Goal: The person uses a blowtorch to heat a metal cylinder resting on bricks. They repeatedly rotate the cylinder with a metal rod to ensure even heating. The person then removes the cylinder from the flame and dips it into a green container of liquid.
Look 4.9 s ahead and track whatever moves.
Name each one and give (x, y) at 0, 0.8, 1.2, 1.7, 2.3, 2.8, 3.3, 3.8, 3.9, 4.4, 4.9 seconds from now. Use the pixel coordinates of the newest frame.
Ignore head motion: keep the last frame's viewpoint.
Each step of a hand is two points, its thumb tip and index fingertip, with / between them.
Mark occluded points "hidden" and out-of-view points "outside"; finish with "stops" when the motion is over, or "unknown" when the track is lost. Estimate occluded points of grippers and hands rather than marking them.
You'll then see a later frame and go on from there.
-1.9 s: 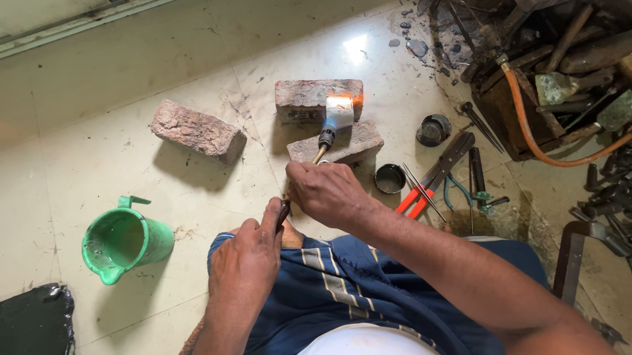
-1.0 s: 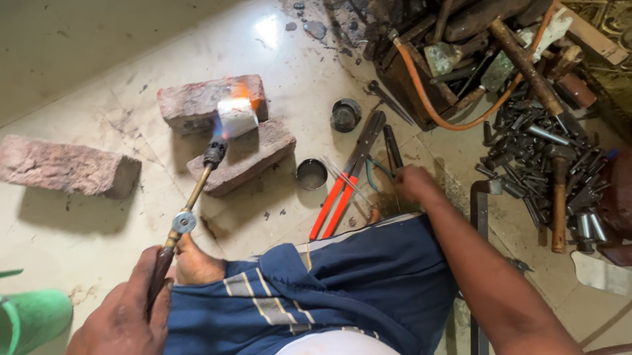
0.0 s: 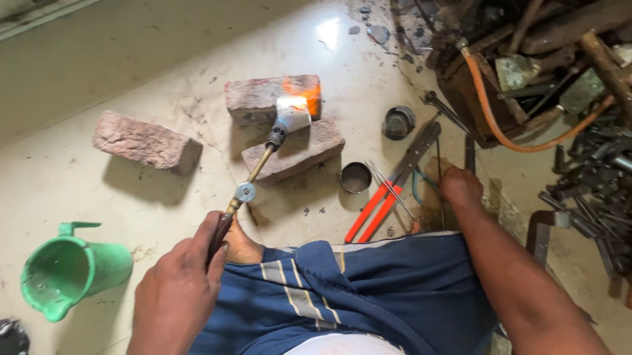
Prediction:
thin metal rod with looped end: (440, 187) (483, 167) (352, 172) (243, 168) (392, 144) (395, 131) (395, 127) (397, 126) (399, 126) (398, 130) (396, 135)
right hand: (441, 175)/(447, 172) (483, 181)/(485, 173) (367, 201)/(348, 176) (226, 210)/(228, 177) (386, 145)/(380, 132) (391, 134)/(368, 124) (391, 131)/(368, 123) (389, 128)/(370, 118) (389, 128)/(373, 118) (391, 134)/(374, 126) (388, 136)/(372, 129)

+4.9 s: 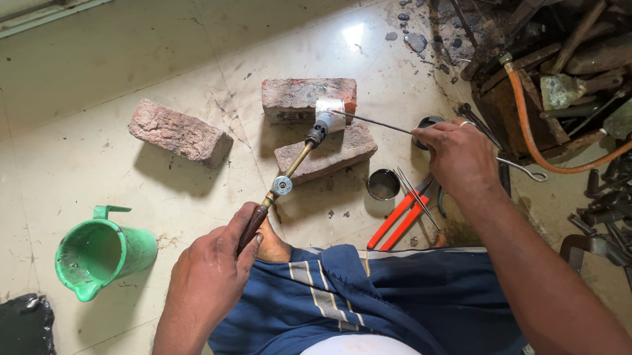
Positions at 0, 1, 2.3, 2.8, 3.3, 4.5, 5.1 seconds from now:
brass blowtorch with brown handle: (281, 184) (282, 190) (284, 194) (288, 194) (282, 193) (278, 203) (287, 203)
thin metal rod with looped end: (440, 142) (371, 223) stops
long steel tweezers: (417, 197) (417, 197) (417, 197) (417, 197) (417, 197) (400, 195) (412, 192)
left hand: (258, 242)/(252, 201) (257, 254)/(247, 208) (256, 255)/(249, 208) (261, 255)/(254, 209) (257, 253)/(251, 212) (253, 263)/(244, 220) (261, 261)/(257, 210)
right hand: (431, 143)/(414, 134) (346, 232)/(353, 200) (303, 265)/(300, 209) unknown

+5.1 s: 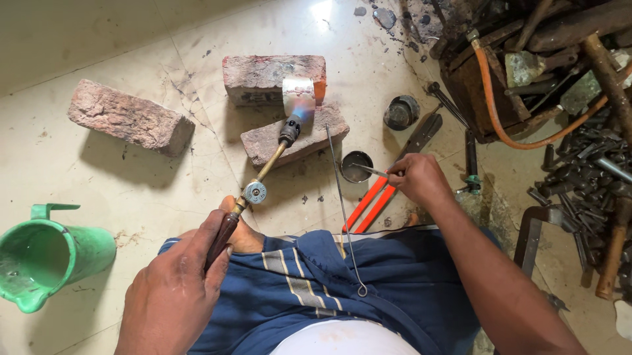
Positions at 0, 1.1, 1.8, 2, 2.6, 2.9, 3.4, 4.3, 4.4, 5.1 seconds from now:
brass blowtorch with brown handle: (255, 192) (236, 174) (254, 177) (250, 176) (250, 178) (262, 177) (254, 178) (248, 178) stops
thin metal rod with looped end: (344, 210) (344, 210) (344, 210) (344, 210) (344, 210) (344, 210) (344, 210) (347, 180) (346, 179) (341, 178)
long steel tweezers: (383, 175) (322, 105) (365, 120) (406, 157) (404, 170) (410, 184) stops
left hand: (229, 256)/(221, 202) (216, 237)/(200, 192) (226, 243)/(213, 191) (224, 243)/(211, 192) (226, 241)/(213, 195) (234, 246)/(222, 198) (229, 246)/(217, 197) (225, 240)/(214, 197) stops
right hand: (392, 179)/(392, 170) (336, 112)/(336, 111) (376, 131)/(377, 126) (409, 163)/(412, 158) (394, 173)/(404, 154) (279, 205)/(288, 159) (308, 192)/(318, 160) (343, 187)/(342, 166) (342, 186)/(339, 165) (336, 188)/(335, 166)

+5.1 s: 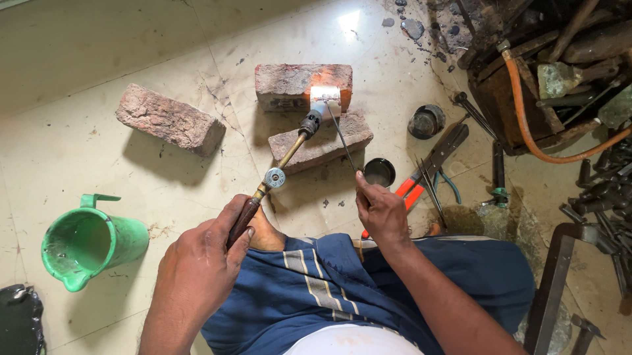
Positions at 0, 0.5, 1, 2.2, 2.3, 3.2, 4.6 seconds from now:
brass blowtorch with brown handle: (275, 177) (274, 177) (276, 177) (262, 177) (275, 177) (267, 178) (268, 179)
thin metal rod with looped end: (362, 183) (360, 184) (358, 183) (382, 175) (398, 167) (425, 138) (425, 129)
right hand: (358, 194)/(357, 172) (355, 195)/(354, 172) (354, 194)/(353, 172) (375, 191)/(379, 171) (394, 183)/(397, 163) (420, 143)/(408, 131) (419, 134)/(405, 122)

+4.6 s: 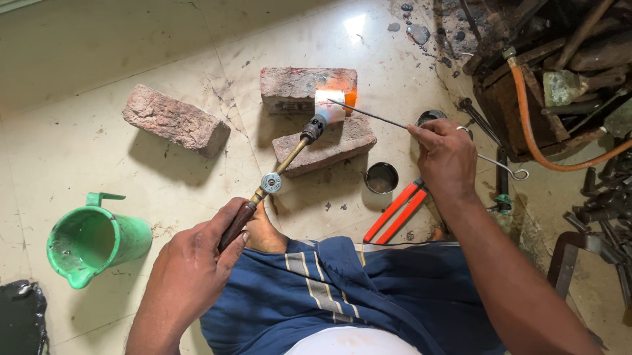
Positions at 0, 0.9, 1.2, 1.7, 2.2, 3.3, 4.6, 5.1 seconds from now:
brass blowtorch with brown handle: (271, 182) (272, 183) (273, 185) (273, 185) (273, 185) (271, 183) (268, 185) (255, 182)
thin metal rod with looped end: (429, 135) (431, 136) (428, 142) (414, 152) (404, 164) (413, 155) (413, 154) (405, 154)
left hand: (246, 238)/(238, 196) (246, 238)/(239, 196) (246, 239)/(241, 198) (247, 239)/(240, 196) (246, 239)/(239, 197) (245, 238)/(238, 197) (243, 238)/(235, 200) (234, 236)/(223, 200)
right hand: (422, 140)/(409, 127) (424, 141)/(411, 129) (423, 146)/(411, 133) (415, 159)/(404, 147) (404, 168)/(394, 156) (415, 158)/(408, 145) (412, 157)/(405, 145) (407, 159)/(399, 145)

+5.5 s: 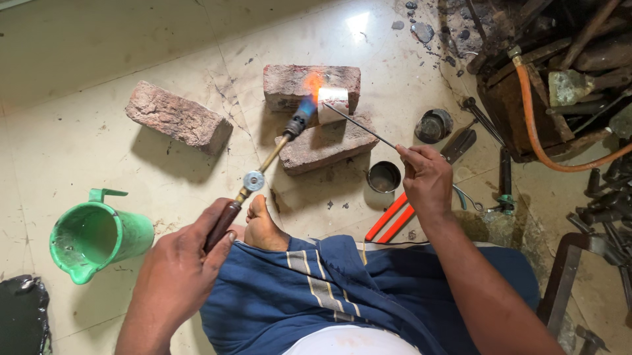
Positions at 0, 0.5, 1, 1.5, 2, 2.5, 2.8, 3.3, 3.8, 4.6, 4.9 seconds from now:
brass blowtorch with brown handle: (254, 180) (261, 181) (263, 181) (264, 179) (258, 179) (254, 181) (261, 182) (261, 182) (228, 164) (279, 182) (278, 182)
left hand: (234, 235)/(224, 197) (241, 234)/(230, 198) (242, 232)/(231, 198) (243, 232)/(231, 196) (238, 230)/(226, 196) (234, 234)/(224, 199) (242, 234)/(231, 199) (241, 232)/(230, 199) (225, 222)/(209, 190) (254, 235)/(249, 195) (257, 232)/(248, 194)

